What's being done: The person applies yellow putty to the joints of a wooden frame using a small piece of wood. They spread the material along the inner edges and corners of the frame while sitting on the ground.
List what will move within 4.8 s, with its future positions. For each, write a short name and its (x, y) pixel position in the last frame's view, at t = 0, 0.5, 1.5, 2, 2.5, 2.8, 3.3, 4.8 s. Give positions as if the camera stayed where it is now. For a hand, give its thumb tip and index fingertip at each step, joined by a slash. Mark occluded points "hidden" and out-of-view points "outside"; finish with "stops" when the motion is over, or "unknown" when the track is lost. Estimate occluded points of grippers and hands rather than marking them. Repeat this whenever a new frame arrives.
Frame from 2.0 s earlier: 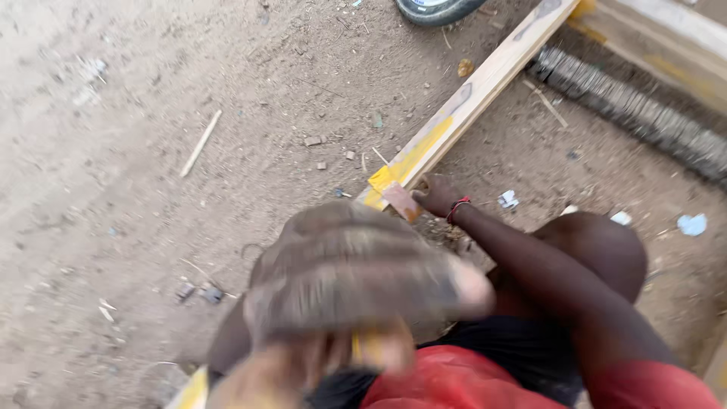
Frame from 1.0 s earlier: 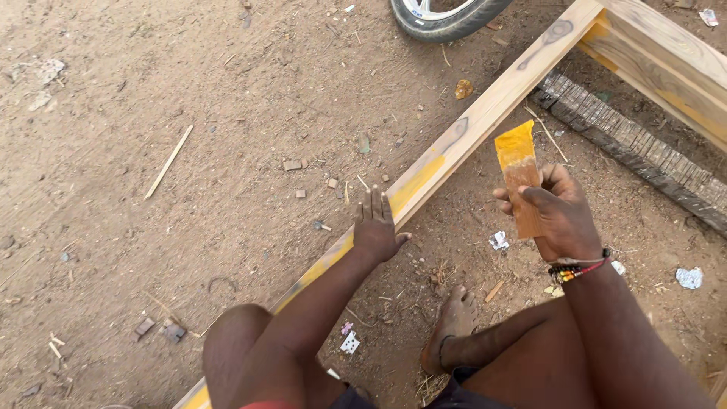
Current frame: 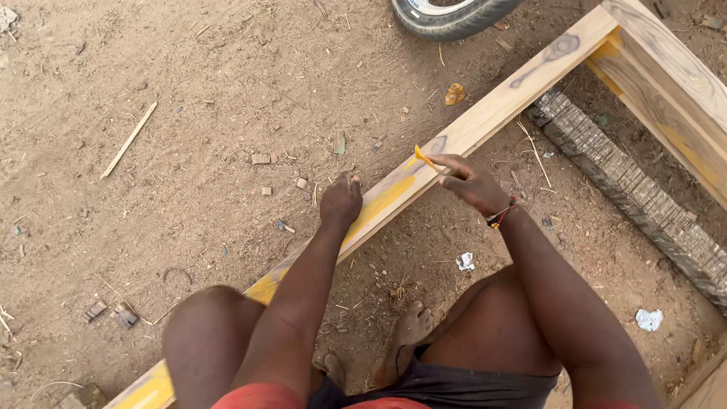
small flat wooden scraper with yellow tip: (433, 164) (417, 174) (408, 196) (391, 196) (405, 190) (398, 185) (413, 210) (417, 221)
lump of yellow putty: hidden hidden (321, 150) (342, 141) (356, 151) hidden hidden hidden
left hand: (356, 177)/(351, 177) (359, 179)/(348, 176) (320, 147)/(328, 144) (346, 141)/(352, 138) (358, 155)/(356, 148) (360, 166)/(356, 154) (357, 177)/(363, 160) (380, 209)/(386, 193)
right hand: (442, 181)/(430, 159) (430, 195)/(419, 170) (408, 186)/(402, 186) (392, 217)/(395, 192) (417, 216)/(419, 208) (402, 183)/(409, 183) (407, 198)/(407, 207) (405, 232)/(409, 218)

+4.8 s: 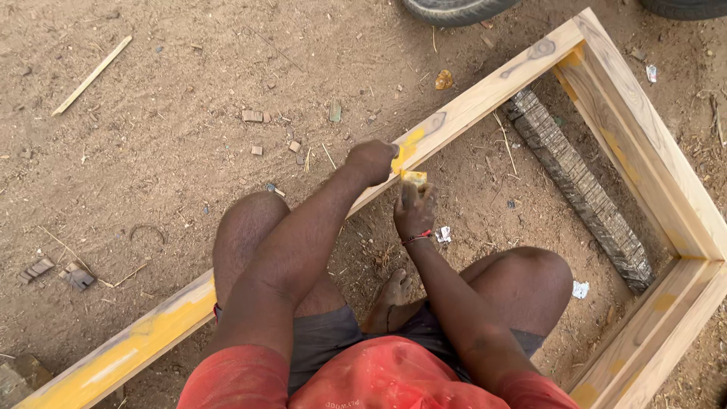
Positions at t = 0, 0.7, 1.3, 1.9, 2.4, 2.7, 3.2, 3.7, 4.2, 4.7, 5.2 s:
small flat wooden scraper with yellow tip: (413, 185) (434, 185) (438, 176) (393, 178) (426, 174) (423, 133) (396, 164) (378, 196) (397, 208) (399, 194) (374, 195)
lump of yellow putty: hidden hidden (356, 96) (348, 94) (358, 90) (354, 85) (357, 81) (376, 90) (357, 64) (332, 53) (355, 95)
left hand: (388, 168)/(393, 154) (396, 162)/(394, 164) (362, 103)/(356, 98) (360, 98)/(339, 81) (366, 94)/(354, 101) (347, 92)/(351, 85) (359, 85)/(347, 74) (383, 100)/(369, 99) (364, 66)/(358, 76) (348, 85)/(336, 59) (364, 115)/(346, 87)
right hand: (401, 196)/(407, 182) (437, 190)/(434, 185) (444, 163)/(436, 153) (390, 200)/(394, 178) (424, 180)/(430, 174) (423, 127)/(435, 132) (396, 160)/(404, 166) (375, 196)/(380, 193) (404, 206)/(393, 202) (406, 189)/(394, 180) (382, 216)/(378, 192)

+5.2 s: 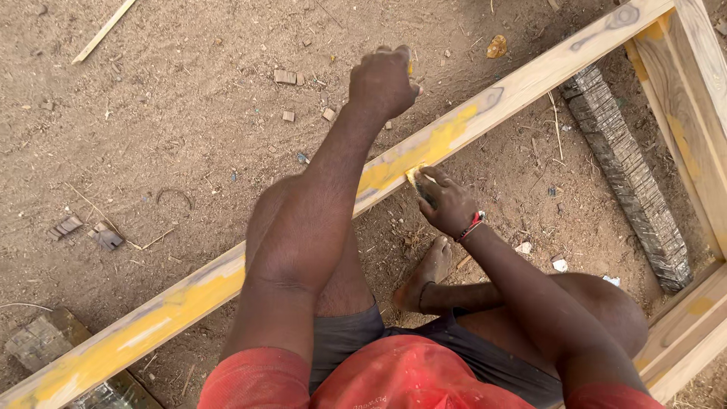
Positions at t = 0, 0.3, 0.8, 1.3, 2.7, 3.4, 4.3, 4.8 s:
small flat wooden scraper with yellow tip: (416, 180) (410, 205) (398, 184) (388, 194) (485, 196) (510, 137) (474, 129) (485, 116)
lump of yellow putty: (410, 68) (422, 76) (417, 66) (424, 56) (259, 121) (225, 180) outside hidden
left hand: (419, 92)/(400, 58) (406, 89)/(412, 73) (420, 75)/(406, 67) (439, 55)/(416, 68) (244, 98)/(260, 118) (235, 186)/(212, 180) outside (480, 84)/(475, 86)
right hand: (423, 203)/(420, 176) (411, 218)/(413, 201) (399, 180)/(405, 188) (396, 214)/(395, 191) (491, 208)/(489, 196) (514, 127)/(499, 115) (479, 147)/(477, 124) (491, 126)/(484, 116)

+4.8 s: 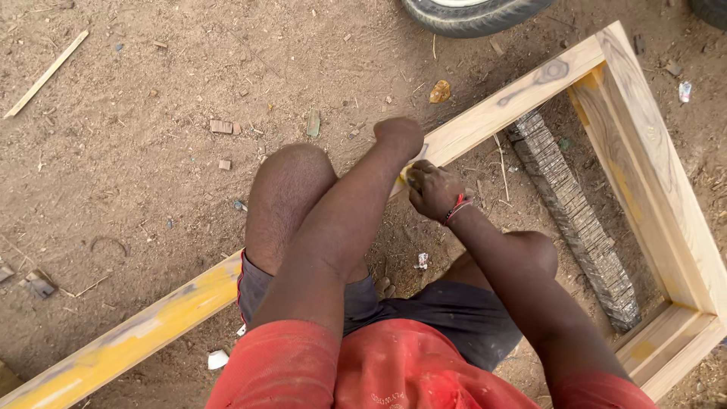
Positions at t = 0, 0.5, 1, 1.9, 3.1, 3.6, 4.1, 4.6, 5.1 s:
small flat wooden scraper with yellow tip: (408, 175) (436, 167) (465, 158) (509, 136) (433, 163) (383, 189) (432, 185) (419, 160) (442, 162)
left hand: (410, 139)/(408, 139) (402, 156)/(404, 151) (413, 154)/(428, 130) (414, 160)/(410, 156) (429, 101)/(429, 89) (413, 94)/(414, 76) (402, 103)/(405, 82) (420, 116)/(420, 108) (430, 105)/(428, 100)
right hand: (412, 187)/(408, 174) (440, 179)/(439, 165) (469, 170)/(468, 155) (518, 149)/(511, 133) (426, 150)/(437, 160) (384, 172)/(396, 176) (456, 174)/(441, 170) (425, 173)/(420, 156) (398, 163)/(407, 158)

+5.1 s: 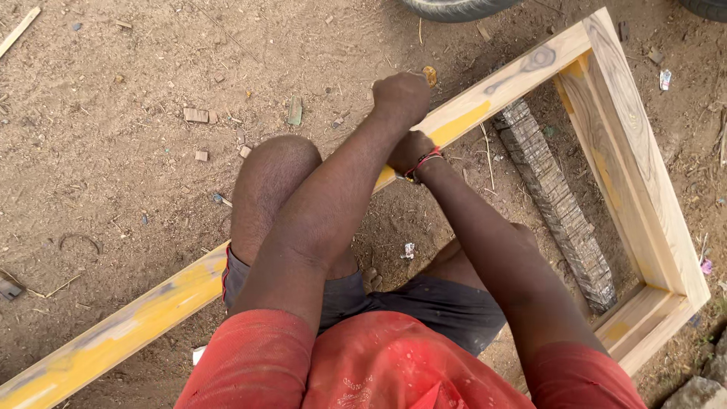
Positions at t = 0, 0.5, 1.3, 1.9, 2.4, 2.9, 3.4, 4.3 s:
small flat wooden scraper with yellow tip: (428, 153) (447, 153) (450, 174) (453, 146) (448, 127) (467, 115) (476, 104) (432, 175)
left hand: (415, 95)/(413, 90) (418, 93)/(416, 75) (422, 101)/(429, 91) (412, 111)/(421, 97) (407, 122)/(412, 114) (408, 128)/(418, 118) (407, 122)/(416, 117) (383, 108)/(396, 92)
right hand: (383, 154)/(392, 149) (455, 141)/(438, 135) (461, 164)/(451, 155) (455, 153)/(453, 137) (454, 138)/(450, 122) (473, 129)/(467, 108) (474, 90)/(485, 95) (439, 163)/(424, 161)

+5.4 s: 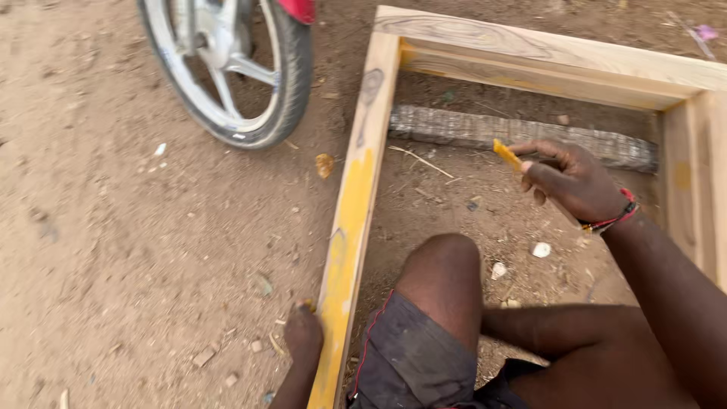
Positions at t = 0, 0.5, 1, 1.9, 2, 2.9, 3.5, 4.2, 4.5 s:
small flat wooden scraper with yellow tip: (525, 170) (464, 147) (450, 104) (417, 92) (440, 94) (372, 138) (366, 149) (368, 115) (372, 103)
lump of yellow putty: (307, 306) hidden hidden hidden (267, 176) hidden hidden hidden hidden
right hand: (526, 165)/(509, 155) (474, 159)/(470, 145) (454, 109)/(454, 102) (426, 88)/(425, 90) (443, 91)/(447, 93) (376, 136)/(364, 139) (376, 150)/(365, 144) (375, 118)/(363, 109) (384, 103)/(369, 99)

